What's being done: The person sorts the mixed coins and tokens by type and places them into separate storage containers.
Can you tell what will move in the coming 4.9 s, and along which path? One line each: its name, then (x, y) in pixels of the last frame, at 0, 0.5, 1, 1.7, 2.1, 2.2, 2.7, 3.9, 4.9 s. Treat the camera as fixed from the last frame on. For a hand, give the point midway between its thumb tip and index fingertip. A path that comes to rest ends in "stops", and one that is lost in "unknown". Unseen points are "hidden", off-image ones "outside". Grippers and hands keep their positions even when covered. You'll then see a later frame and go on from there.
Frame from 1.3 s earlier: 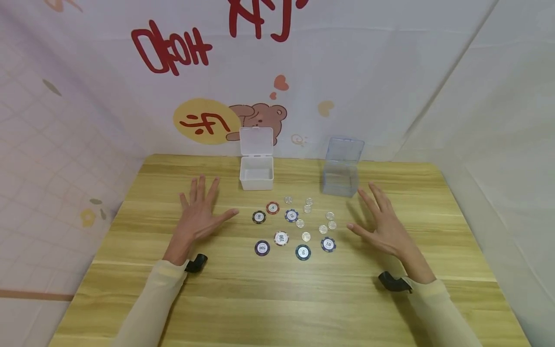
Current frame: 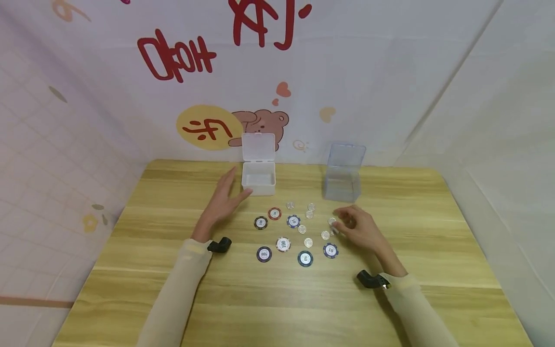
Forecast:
silver coin: (332, 221) (332, 221) (332, 221) (333, 222) (331, 222) (331, 222) (329, 219) (314, 199) (300, 186)
right hand: (334, 220) (333, 221) (333, 222) (334, 223) (333, 223) (334, 223) (333, 220) (319, 200) (305, 187)

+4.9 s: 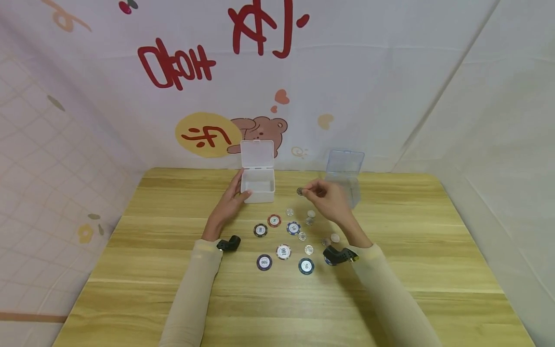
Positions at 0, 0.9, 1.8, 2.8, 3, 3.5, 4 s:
silver coin: (300, 191) (288, 182) (273, 175) hidden hidden hidden hidden
right hand: (305, 192) (291, 184) (277, 175) (270, 174) (272, 174) (280, 176) (286, 183)

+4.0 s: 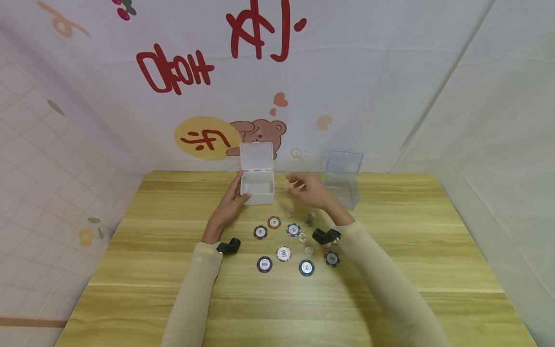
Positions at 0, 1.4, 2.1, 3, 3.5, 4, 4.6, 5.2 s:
silver coin: (290, 214) (290, 214) (290, 213) (286, 209) (283, 197) (280, 187) (275, 178) (270, 176)
right hand: (286, 185) (290, 213) (290, 214) (290, 208) (288, 196) (284, 187) (279, 178) (273, 175)

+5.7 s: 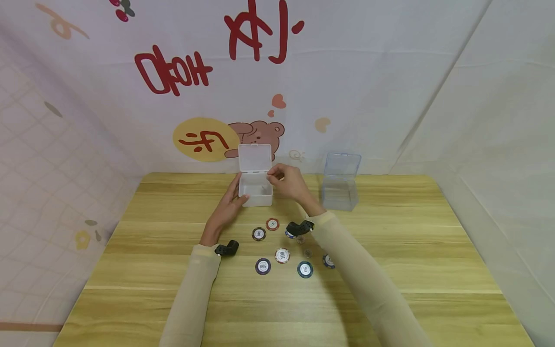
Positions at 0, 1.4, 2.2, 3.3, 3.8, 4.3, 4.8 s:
right hand: (268, 177) (287, 187) (302, 203) (310, 217) (310, 219) (309, 219) (305, 213)

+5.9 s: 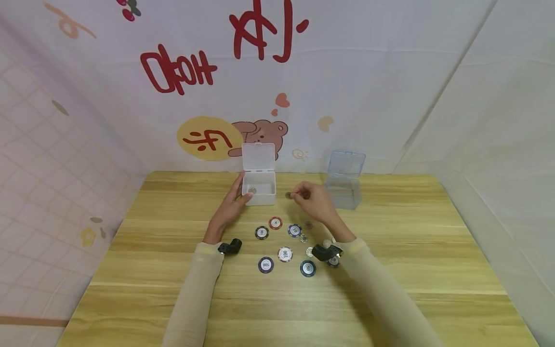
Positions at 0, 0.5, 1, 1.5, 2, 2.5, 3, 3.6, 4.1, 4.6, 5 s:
silver coin: (289, 196) (284, 187) (279, 180) (273, 175) (270, 175) hidden hidden hidden hidden hidden hidden
right hand: (293, 195) (288, 188) (282, 181) (277, 175) (273, 174) (276, 172) (285, 175) (294, 185) (300, 196) (303, 209) (308, 222)

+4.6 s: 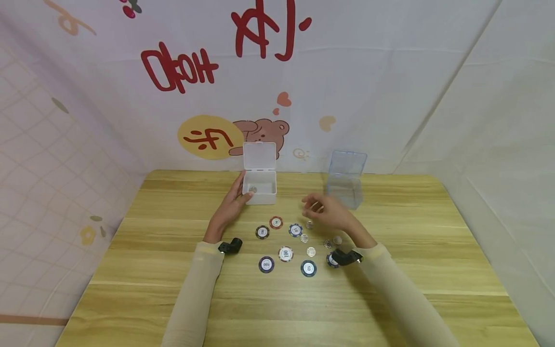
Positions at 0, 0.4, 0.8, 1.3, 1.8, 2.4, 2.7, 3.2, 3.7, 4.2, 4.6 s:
silver coin: (310, 225) (310, 225) (310, 225) (309, 225) (310, 225) (308, 224) (307, 221) (305, 214) (300, 206) (293, 197) (288, 190)
right hand: (305, 209) (309, 222) (311, 226) (311, 227) (311, 227) (312, 225) (311, 223) (310, 216) (304, 207) (297, 198) (291, 190)

